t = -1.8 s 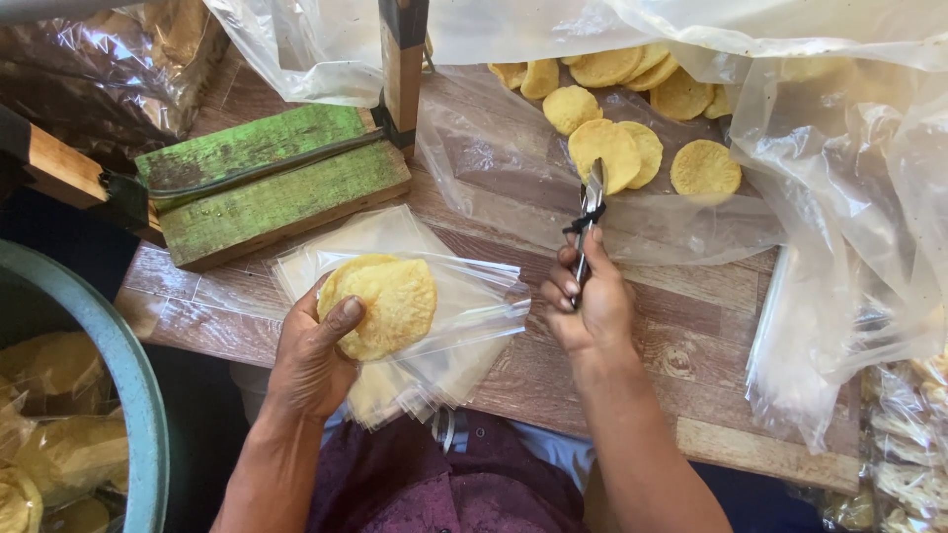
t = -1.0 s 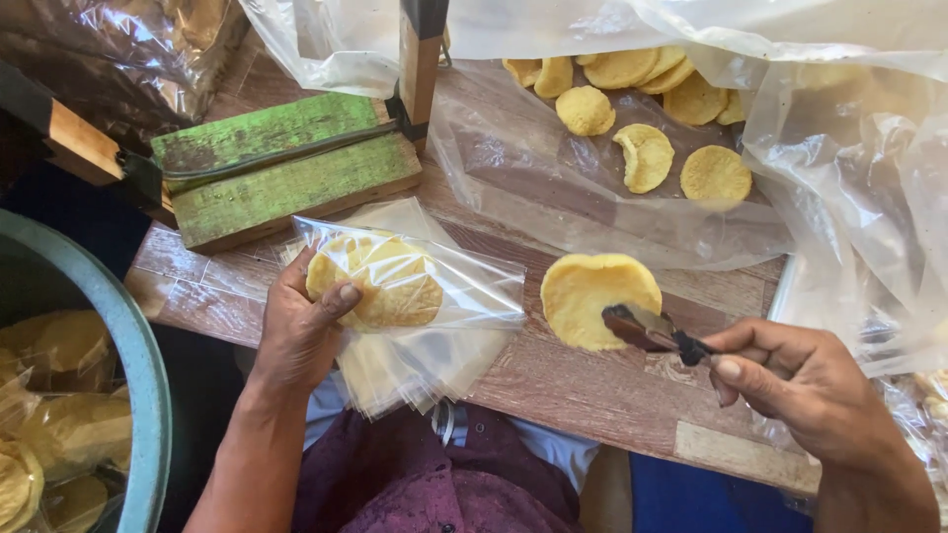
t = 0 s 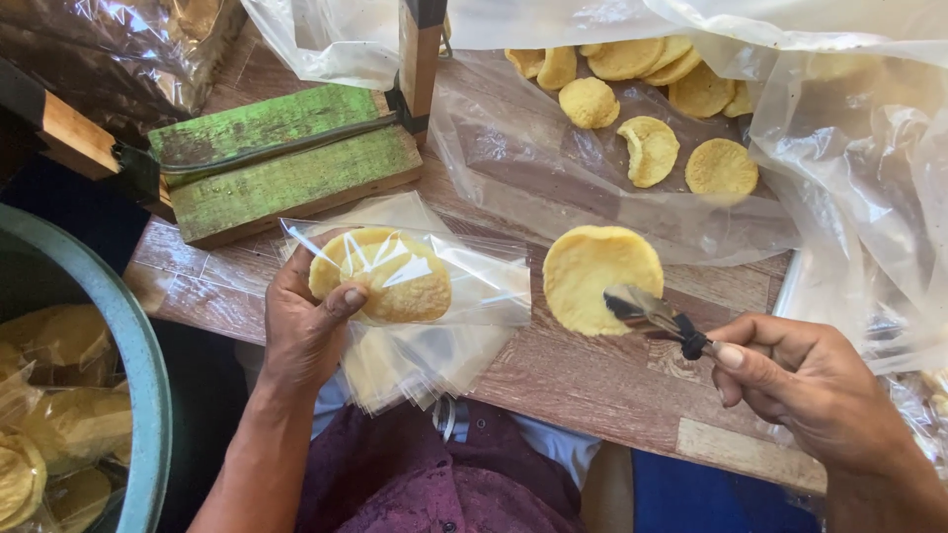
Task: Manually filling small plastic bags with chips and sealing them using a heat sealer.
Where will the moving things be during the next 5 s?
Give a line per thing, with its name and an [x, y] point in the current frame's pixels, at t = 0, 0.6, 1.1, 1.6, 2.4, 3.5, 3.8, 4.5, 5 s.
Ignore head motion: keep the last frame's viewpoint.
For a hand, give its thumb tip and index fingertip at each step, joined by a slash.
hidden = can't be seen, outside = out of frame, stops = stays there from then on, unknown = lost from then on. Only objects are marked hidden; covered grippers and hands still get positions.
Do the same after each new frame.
clear plastic bag of chips: [403, 277] [413, 294] [414, 297] [414, 293] [444, 321] [412, 273] [435, 274] [493, 278] [489, 316]
small metal tongs: [684, 335] [668, 357] [636, 360] [648, 370] [594, 362] [672, 240] [609, 219] [565, 234] [536, 244]
round yellow chip: [601, 280] [571, 331] [550, 328] [557, 354] [516, 339] [450, 261] [473, 256] [522, 249] [501, 297]
left hand: [363, 296]/[351, 234] [377, 314]/[363, 246] [382, 302]/[380, 245] [374, 294]/[371, 242] [406, 317]/[408, 257] [371, 298]/[373, 242] [376, 296]/[391, 248] [421, 341]/[418, 268] [454, 293]/[447, 230]
right hand: [727, 351]/[703, 353] [709, 349]/[695, 375] [673, 374]/[660, 383] [682, 380]/[670, 385] [631, 371]/[617, 377] [695, 275]/[684, 256] [606, 241]/[635, 218] [611, 250]/[616, 238] [573, 299]/[579, 277]

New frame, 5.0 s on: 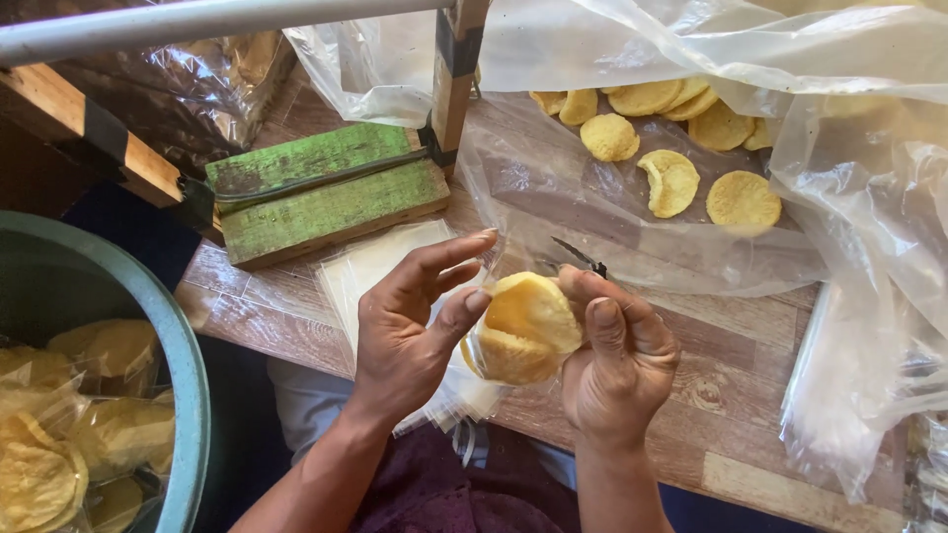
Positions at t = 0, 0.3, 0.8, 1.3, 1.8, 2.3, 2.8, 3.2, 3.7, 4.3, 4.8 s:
clear plastic bag of chips: [518, 329] [509, 330] [505, 322] [502, 328] [496, 316] [484, 316] [444, 285] [363, 259] [309, 216] [294, 195] [287, 167]
round yellow chip: [530, 311] [518, 314] [513, 305] [510, 304] [501, 302] [489, 305] [445, 274] [362, 234] [303, 188] [280, 155] [274, 124]
left hand: [487, 306]/[480, 248] [484, 293]/[486, 270] [456, 266]/[458, 262] [462, 262]/[484, 263] [466, 290]/[471, 255] [451, 293]/[455, 257] [395, 266]/[391, 253] [286, 214]/[290, 219] [203, 166]/[224, 178] [158, 134]/[181, 135] [151, 102]/[169, 96]
right hand: [599, 314]/[605, 294] [584, 317]/[582, 297] [592, 293]/[594, 271] [584, 280]/[580, 286] [555, 305]/[567, 268] [542, 305]/[552, 275] [509, 262]/[509, 252] [437, 193]/[437, 190] [392, 137]/[384, 137] [370, 101]/[365, 99] [363, 66]/[360, 67]

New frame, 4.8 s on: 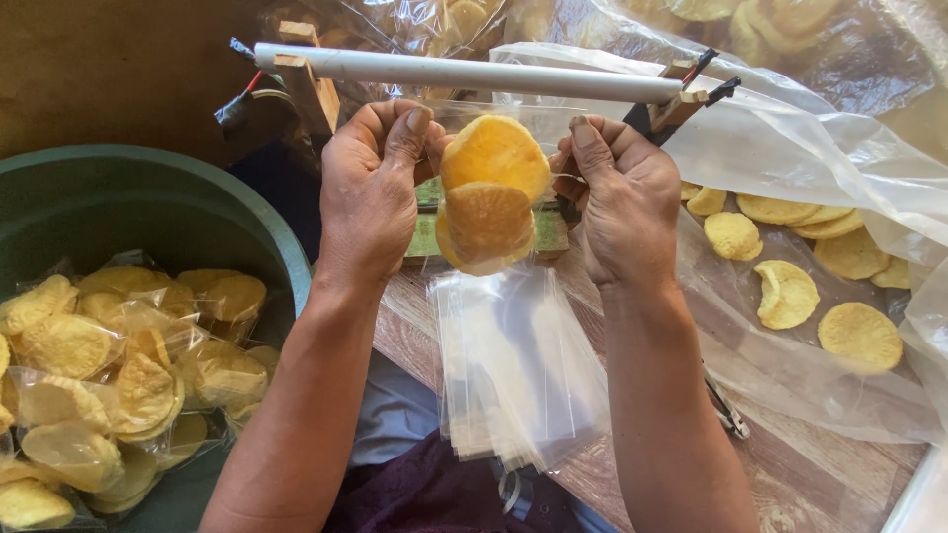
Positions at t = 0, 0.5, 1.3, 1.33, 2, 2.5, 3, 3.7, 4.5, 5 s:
clear plastic bag of chips: [490, 192] [495, 188] [500, 189] [500, 189] [522, 239] [516, 257] [494, 259] [493, 246] [504, 216] [504, 202]
round yellow chip: [495, 157] [499, 151] [504, 151] [504, 151] [525, 213] [520, 232] [500, 236] [496, 214] [508, 181] [507, 165]
left hand: [423, 120]/[429, 117] [425, 111]/[433, 105] [429, 112]/[435, 108] [429, 112]/[435, 108] [463, 177]/[460, 159] [458, 186]/[464, 197] [450, 183]/[452, 194] [434, 169]/[439, 181] [436, 150]/[442, 151] [435, 130]/[440, 132]
right hand: [582, 130]/[574, 130] [588, 124]/[579, 123] [591, 123]/[585, 119] [591, 123]/[586, 119] [617, 189]/[607, 190] [610, 212]/[605, 209] [613, 190]/[596, 163] [630, 194]/[611, 177] [592, 150]/[584, 148] [592, 133]/[585, 133]

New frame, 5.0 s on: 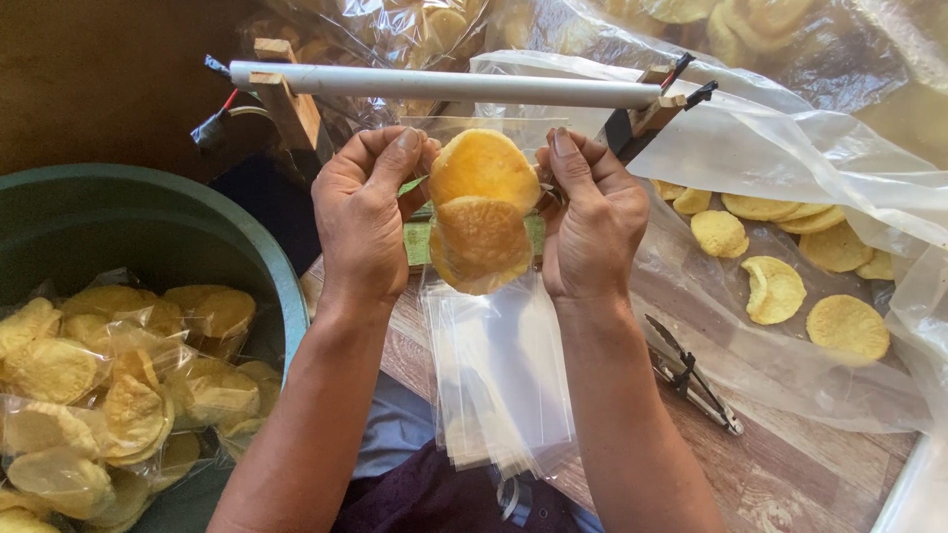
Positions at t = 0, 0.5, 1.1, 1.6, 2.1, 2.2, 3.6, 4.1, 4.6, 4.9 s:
clear plastic bag of chips: [481, 207] [482, 202] [475, 201] [464, 207] [478, 209] [481, 208] [472, 280] [518, 314] [555, 361] [549, 364]
round yellow chip: [483, 170] [483, 162] [476, 158] [465, 161] [483, 164] [485, 161] [480, 255] [530, 293] [567, 338] [562, 340]
left hand: [408, 138]/[414, 140] [406, 127]/[412, 130] [401, 122]/[404, 125] [383, 129]/[389, 133] [408, 126]/[413, 129] [410, 124]/[414, 126] [419, 223]/[422, 216] [474, 261]/[471, 252] [557, 346]/[558, 297] [550, 348]/[551, 311]
right hand: [565, 136]/[559, 136] [565, 125]/[562, 122] [558, 123]/[554, 121] [544, 127]/[541, 122] [567, 134]/[563, 132] [571, 131]/[567, 128] [544, 228]/[545, 231] [608, 369]/[611, 268] [578, 376]/[569, 323] [571, 367]/[563, 332]

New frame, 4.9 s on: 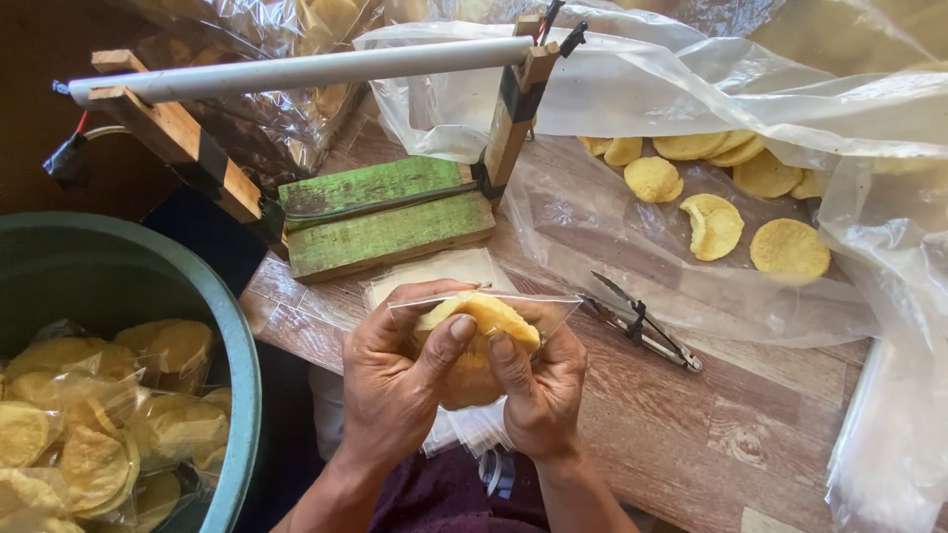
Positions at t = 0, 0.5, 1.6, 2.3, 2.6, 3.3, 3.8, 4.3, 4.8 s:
clear plastic bag of chips: [474, 345] [473, 346] [472, 348] [472, 346] [474, 345] [471, 325] [462, 326] [446, 234] [429, 214]
round yellow chip: [483, 318] [478, 320] [474, 324] [469, 319] [467, 318] [483, 288] [470, 289] [440, 188] [417, 168]
left hand: [469, 330]/[467, 290] [464, 327]/[465, 295] [455, 330]/[456, 295] [453, 321]/[454, 292] [439, 318]/[449, 291] [468, 375]/[452, 327] [463, 355]/[455, 338] [448, 336]/[450, 339] [449, 337]/[456, 330]
right hand: [496, 344]/[488, 309] [491, 341]/[480, 313] [533, 316]/[535, 301] [495, 370]/[502, 297] [478, 393]/[483, 326] [486, 366]/[489, 302] [471, 371]/[482, 308] [429, 264]/[450, 227] [413, 243]/[434, 216]

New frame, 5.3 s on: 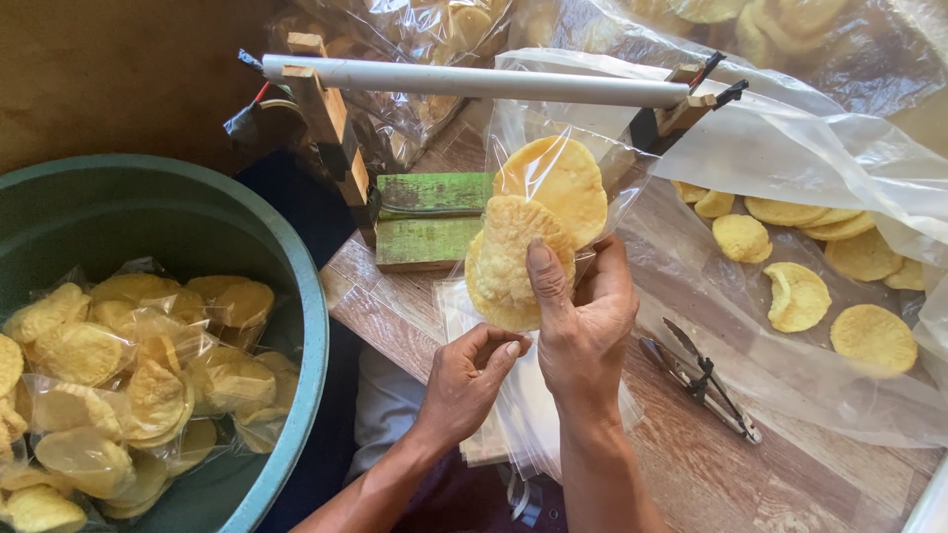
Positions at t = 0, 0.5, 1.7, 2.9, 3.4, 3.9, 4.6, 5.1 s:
clear plastic bag of chips: [536, 230] [532, 279] [254, 480] hidden hidden hidden hidden hidden
round yellow chip: [552, 187] [557, 242] hidden hidden hidden hidden hidden hidden
empty clear plastic bag: hidden hidden [560, 374] [567, 408] [581, 417] [614, 381] [636, 416] [628, 415]
left hand: [516, 351]/[523, 345] [509, 353]/[500, 364] [512, 330]/[522, 316] [519, 343]/[526, 324] [550, 394]/[552, 348] [594, 431]/[598, 421] [605, 461]/[610, 448] [598, 461]/[602, 423]
right hand: [533, 259]/[556, 234] [542, 305]/[552, 258] [546, 471]/[545, 434] [616, 461]/[629, 471] [646, 429]/[676, 444] [601, 432]/[624, 454] [615, 464]/[698, 430] [610, 466]/[637, 429]

